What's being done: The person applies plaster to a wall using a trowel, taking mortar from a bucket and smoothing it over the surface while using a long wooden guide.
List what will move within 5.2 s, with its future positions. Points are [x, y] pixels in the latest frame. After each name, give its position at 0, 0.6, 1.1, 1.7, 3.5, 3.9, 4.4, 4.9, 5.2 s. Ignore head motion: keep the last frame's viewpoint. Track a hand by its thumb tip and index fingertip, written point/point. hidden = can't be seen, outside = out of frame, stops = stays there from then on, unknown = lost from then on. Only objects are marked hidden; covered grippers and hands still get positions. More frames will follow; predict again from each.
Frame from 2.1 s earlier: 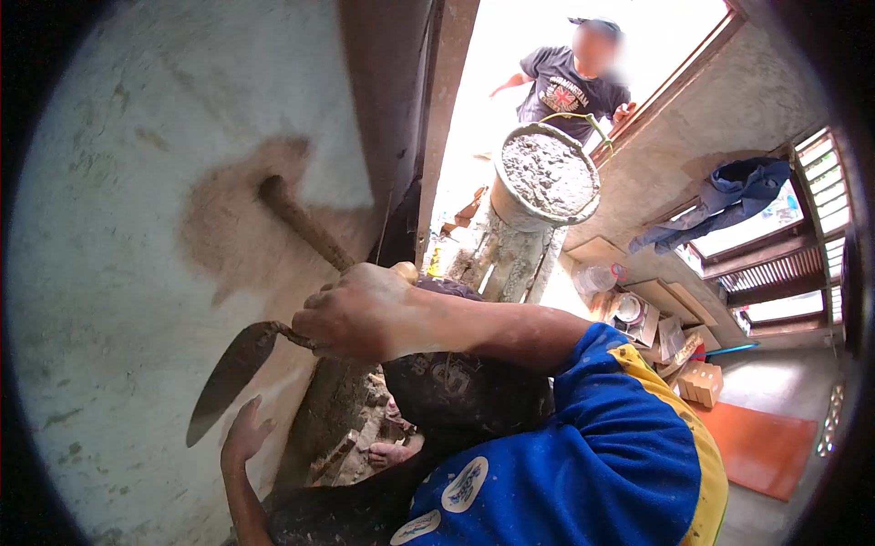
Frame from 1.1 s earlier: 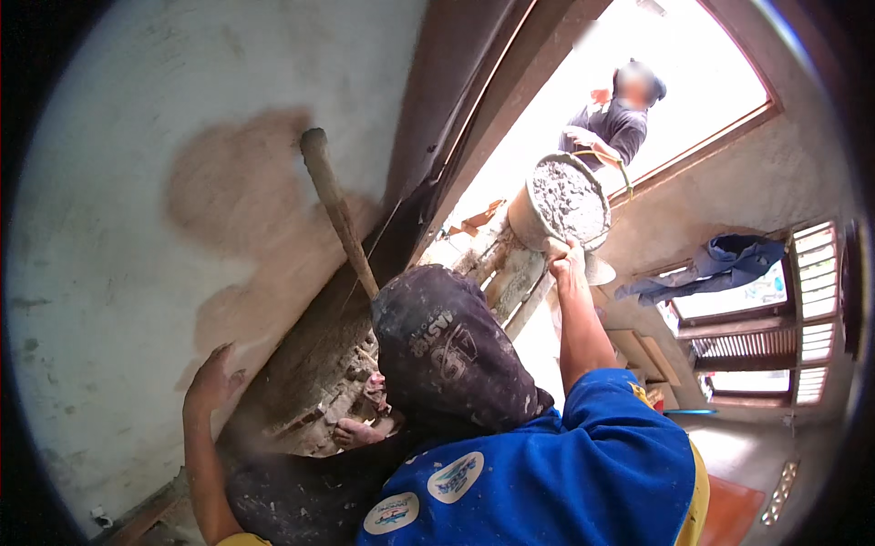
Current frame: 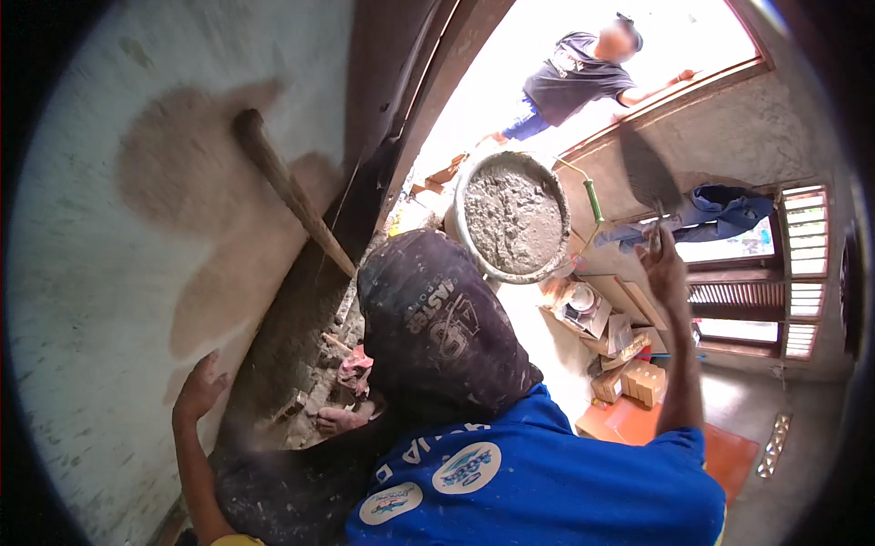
steel trowel with wooden handle: [652, 184] [522, 206] [519, 182] hidden hidden hidden hidden hidden hidden
dark green water bucket: hidden hidden hidden [299, 534] [299, 534] [299, 534] [299, 534] outside [263, 534]
mortar-caked wooden plastering float: hidden hidden hidden outside outside [238, 527] [231, 521] stops
left hand: [228, 379]/[214, 354] [219, 382]/[203, 358] [224, 383]/[206, 357] [154, 545]/[146, 532] outside outside outside [247, 531]/[254, 523] outside
right hand: [640, 246]/[649, 239] [576, 209]/[576, 212] [567, 182]/[568, 179] [505, 214]/[505, 207] [512, 223]/[513, 218] [505, 193]/[500, 189] [375, 144]/[374, 131] [282, 238]/[284, 217] [317, 192]/[323, 183]

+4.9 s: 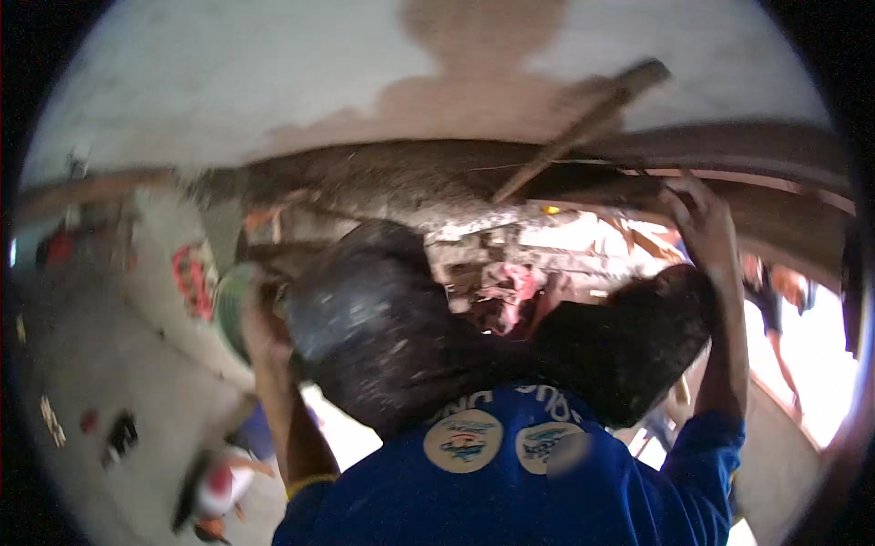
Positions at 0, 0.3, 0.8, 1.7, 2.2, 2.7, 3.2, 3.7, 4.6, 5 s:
dark green water bucket: [249, 311] [262, 291] [429, 202] [685, 290] [691, 287] [695, 294] [691, 290] [694, 301] [683, 289] [684, 290]
left hand: [258, 273]/[270, 273] [186, 328]/[205, 330] [295, 128]/[345, 155] [725, 290]/[713, 298] [734, 277]/[718, 299] [734, 272]/[719, 300] [734, 267]/[718, 297] [738, 273]/[719, 299] [728, 262]/[714, 291] [727, 260]/[712, 289]
right hand: [675, 199]/[680, 188] [706, 215]/[708, 214] [702, 227]/[701, 224] [640, 264]/[632, 266] [700, 288]/[698, 286] [670, 262]/[662, 269] [711, 284]/[705, 292] [678, 266]/[670, 272] [694, 300]/[699, 294] [649, 246]/[644, 252]

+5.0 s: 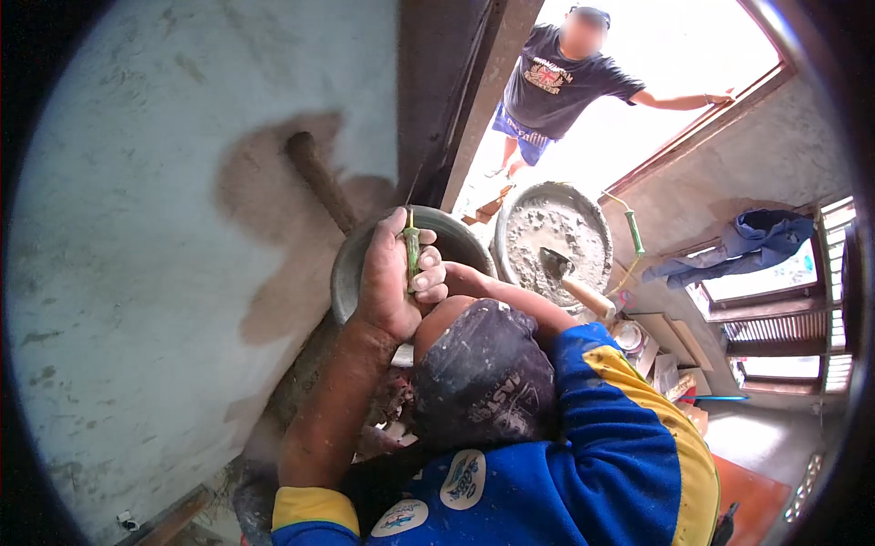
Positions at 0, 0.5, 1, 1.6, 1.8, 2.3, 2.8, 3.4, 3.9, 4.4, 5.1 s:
steel trowel with wooden handle: [563, 274] [563, 274] [563, 274] [563, 274] [563, 274] [563, 274] [563, 274] [575, 247] [560, 278] [608, 238] [594, 257]
dark green water bucket: [410, 283] [410, 278] [273, 391] [179, 522] outside outside hidden hidden hidden hidden hidden
left hand: [398, 212]/[432, 238] [398, 205]/[427, 229] [187, 296]/[215, 319] [126, 543]/[139, 545] outside outside outside [183, 509]/[157, 507] [286, 382]/[271, 349] stops
right hand: [402, 265]/[404, 273] [547, 215]/[550, 221] [513, 200]/[513, 195] [425, 192]/[428, 188] [408, 199]/[413, 195] [373, 222]/[378, 218] [539, 208]/[554, 202] [614, 286]/[617, 278] [559, 273]/[561, 280] [616, 286]/[628, 289] [599, 302]/[610, 303]

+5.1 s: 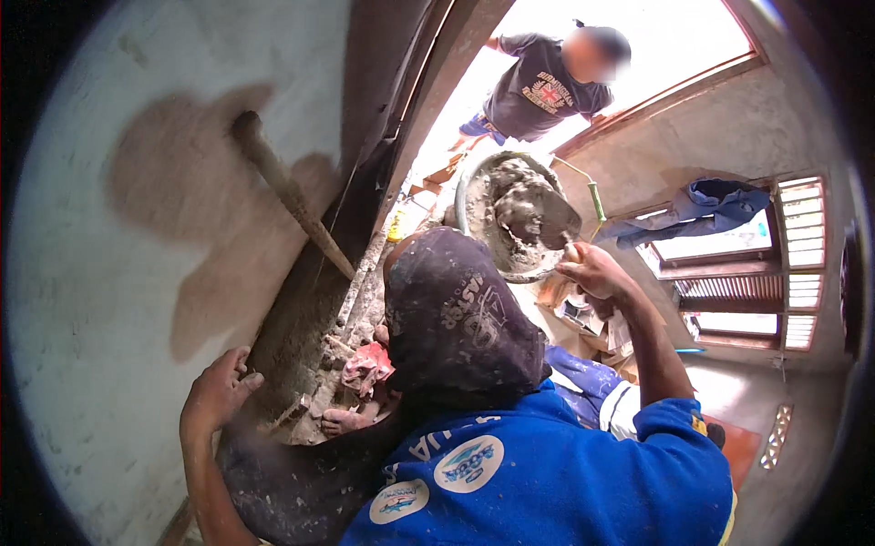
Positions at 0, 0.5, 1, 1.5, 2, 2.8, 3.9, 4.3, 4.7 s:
steel trowel with wooden handle: [558, 225] [537, 261] [561, 200] [543, 218] [543, 216] [531, 245] [531, 269] [524, 254] hidden
right hand: [564, 268]/[574, 268] [527, 258]/[530, 265] [583, 253]/[588, 246] [554, 262]/[561, 264] [554, 258]/[559, 259] [525, 253]/[529, 265] [536, 275]/[523, 272] [537, 253]/[523, 245] [731, 30]/[721, 13]

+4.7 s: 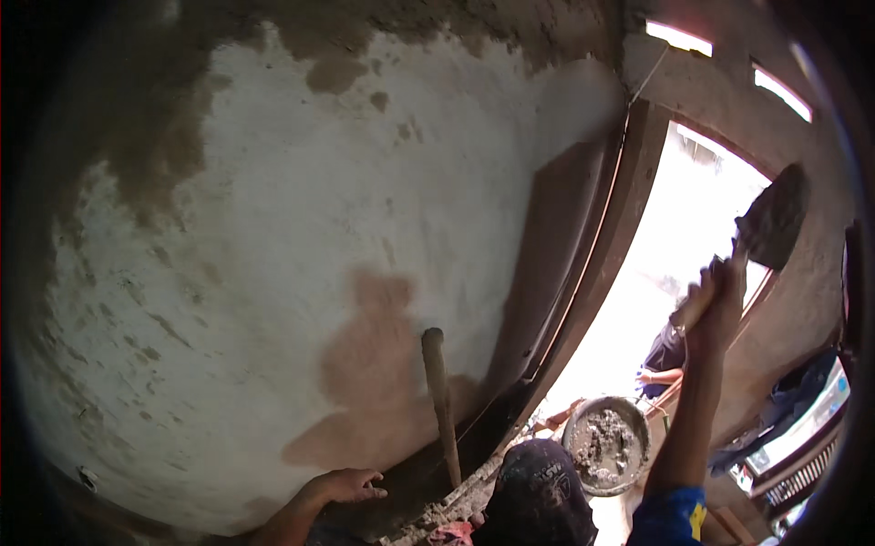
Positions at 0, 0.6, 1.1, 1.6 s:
steel trowel with wooden handle: [766, 229] [445, 333] [618, 474] [632, 460]
left hand: [385, 494]/[376, 476] [379, 500]/[369, 490] [391, 493]/[385, 480] [402, 489]/[395, 478]
right hand: [730, 264]/[728, 249] [450, 381]/[449, 351] [610, 473]/[611, 479] [648, 448]/[632, 446]

